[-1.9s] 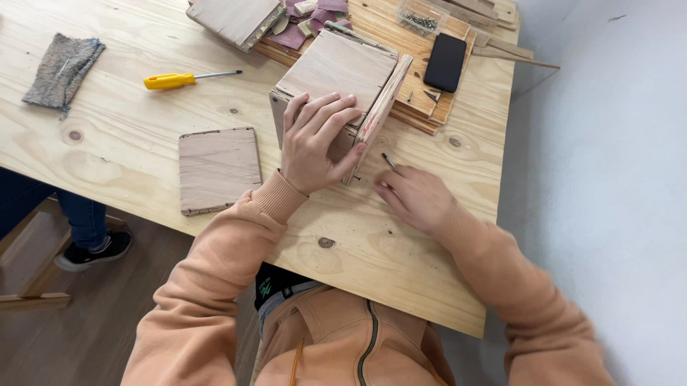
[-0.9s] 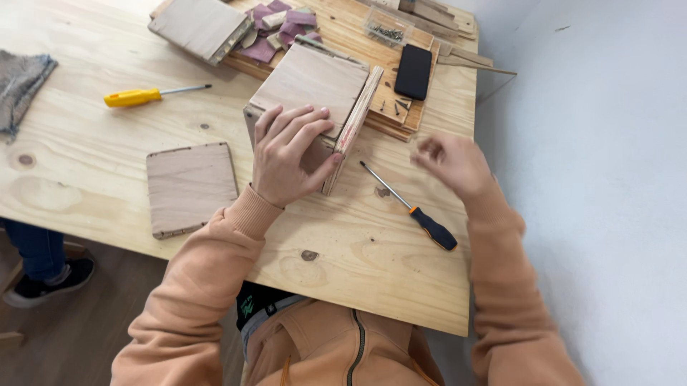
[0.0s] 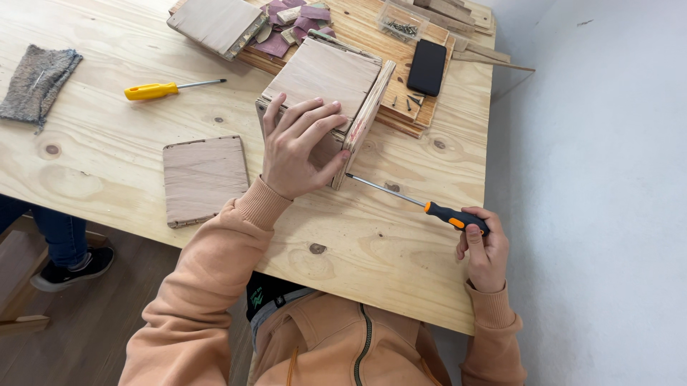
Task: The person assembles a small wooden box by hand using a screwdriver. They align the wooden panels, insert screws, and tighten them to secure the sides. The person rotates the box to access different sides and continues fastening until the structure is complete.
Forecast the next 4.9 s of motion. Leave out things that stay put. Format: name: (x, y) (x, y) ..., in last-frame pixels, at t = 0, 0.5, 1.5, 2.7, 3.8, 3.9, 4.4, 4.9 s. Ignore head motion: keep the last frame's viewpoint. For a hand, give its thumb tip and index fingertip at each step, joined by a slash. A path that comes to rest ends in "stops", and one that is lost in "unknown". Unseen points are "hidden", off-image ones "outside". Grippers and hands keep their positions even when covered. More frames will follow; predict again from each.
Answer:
black and orange screwdriver: (427, 207) (433, 208) (434, 205) (439, 209) (444, 206) stops
right hand: (474, 224)/(465, 213) (474, 227)/(463, 216) (475, 218)/(452, 218) (456, 225)/(458, 209) (462, 228)/(484, 204) (456, 233)/(493, 210) (462, 230)/(483, 211) (473, 225)/(483, 208)

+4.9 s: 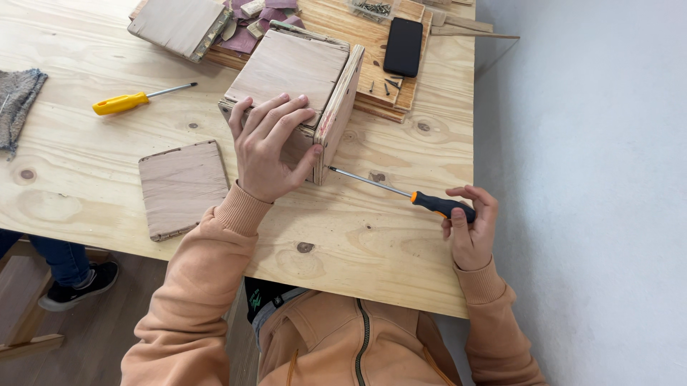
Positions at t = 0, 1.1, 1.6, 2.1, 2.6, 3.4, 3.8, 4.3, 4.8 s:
small metal screw: (328, 167) (329, 168) (330, 167) (330, 168) (331, 169) (341, 176) (346, 180) (339, 167) (379, 80)
right hand: (460, 208)/(468, 190) (464, 207)/(466, 191) (453, 206)/(465, 192) (448, 212)/(471, 185) (446, 215)/(476, 181) (451, 204)/(456, 197) (422, 208)/(419, 200) (352, 180)/(351, 178) (382, 84)/(385, 82)

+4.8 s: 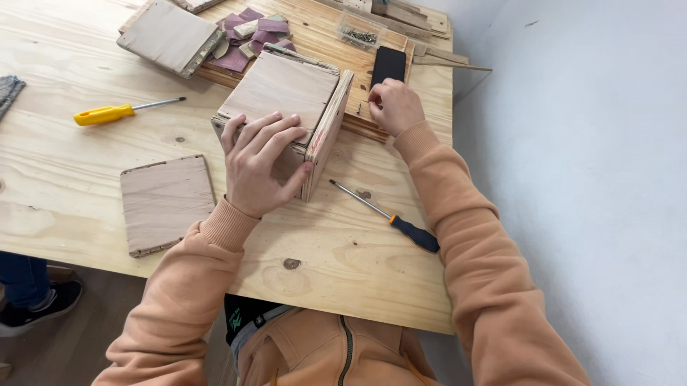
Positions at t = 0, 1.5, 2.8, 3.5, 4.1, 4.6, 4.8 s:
black and orange screwdriver: (392, 219) (408, 195) (403, 196) (402, 196) (399, 193) (393, 196) (390, 199)
small metal screw: hidden (313, 162) (310, 161) (306, 161) (302, 163) stops
right hand: (370, 105)/(373, 104) (426, 206)/(431, 194) (448, 205)/(452, 192) (435, 207)/(432, 193) (431, 217)/(435, 197) (428, 218)/(440, 198) (438, 209)/(431, 202)

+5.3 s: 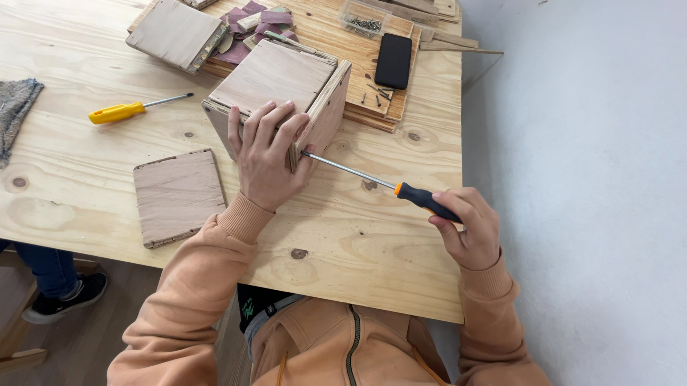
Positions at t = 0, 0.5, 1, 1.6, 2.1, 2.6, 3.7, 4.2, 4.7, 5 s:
plywood box: (278, 101) (278, 101) (278, 101) (278, 101) (284, 110) (264, 108) stops
black and orange screwdriver: (398, 190) (398, 190) (399, 186) (397, 188) (398, 183) (391, 171) (394, 171) stops
small metal screw: (303, 152) (302, 153) (302, 152) (302, 152) (301, 153) (287, 150) (295, 149) stops
left hand: (313, 145)/(308, 116) (313, 145)/(308, 117) (314, 145)/(308, 116) (314, 145)/(308, 116) (308, 158)/(273, 103) (310, 158)/(282, 107) (309, 152)/(285, 108) (298, 147)/(289, 106) stops
right hand: (429, 215)/(433, 194) (431, 212)/(458, 192) (437, 210)/(466, 186) (439, 201)/(449, 186) (442, 193)/(451, 178) (420, 182)/(445, 162) (436, 178)/(437, 161) (441, 187)/(443, 170) (438, 191)/(453, 164) (440, 187)/(451, 165)

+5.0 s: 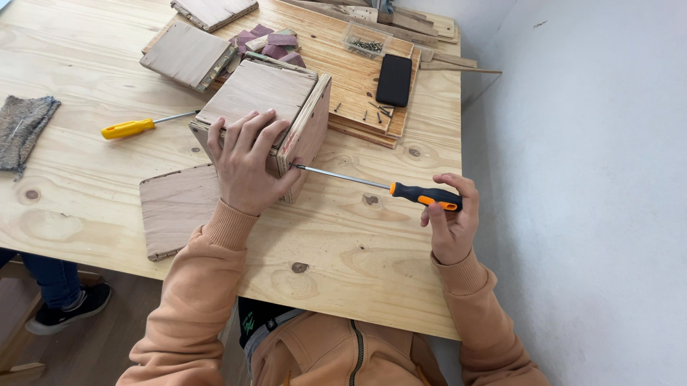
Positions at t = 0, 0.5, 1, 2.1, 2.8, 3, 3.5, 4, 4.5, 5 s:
plywood box: (262, 124) (262, 124) (262, 124) (262, 124) (262, 124) (265, 124) (260, 124) (284, 121) stops
black and orange screwdriver: (392, 189) (393, 186) (383, 209) (375, 194) (365, 166) (371, 179) (385, 183) (406, 203) (400, 210) (399, 211)
left hand: (295, 163)/(288, 124) (295, 161)/(287, 124) (297, 161)/(302, 147) (345, 186)/(331, 174) (258, 113)/(227, 85) (278, 96)/(225, 57) (259, 114)/(208, 74) (294, 158)/(238, 132) (275, 142)/(221, 122) (329, 164)/(318, 122)
right hand: (435, 202)/(446, 180) (432, 201)/(443, 175) (427, 187)/(417, 184) (378, 142)/(376, 138) (375, 180)/(372, 159) (378, 184)/(384, 169) (410, 189)/(407, 176) (433, 209)/(439, 203) (425, 215)/(431, 209) (423, 212)/(426, 208)

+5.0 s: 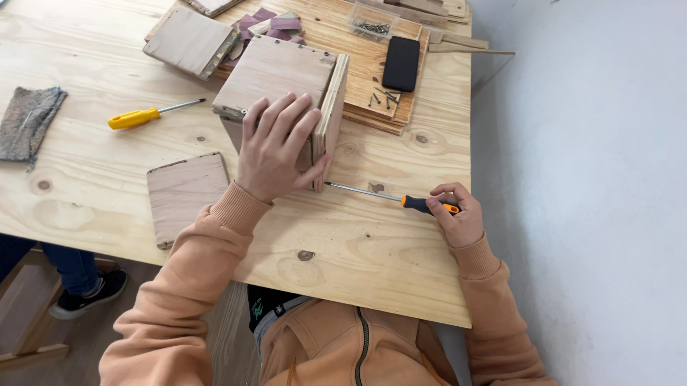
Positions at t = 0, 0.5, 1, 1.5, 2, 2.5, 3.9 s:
black and orange screwdriver: (404, 200) (397, 200) (393, 199) (393, 196) (395, 193) (397, 192) (388, 190)
right hand: (428, 201)/(432, 197) (423, 195)/(424, 190) (422, 201)/(433, 183) (437, 194)/(431, 186) (435, 195)/(424, 189) (431, 204)/(437, 185) (357, 196)/(354, 193)

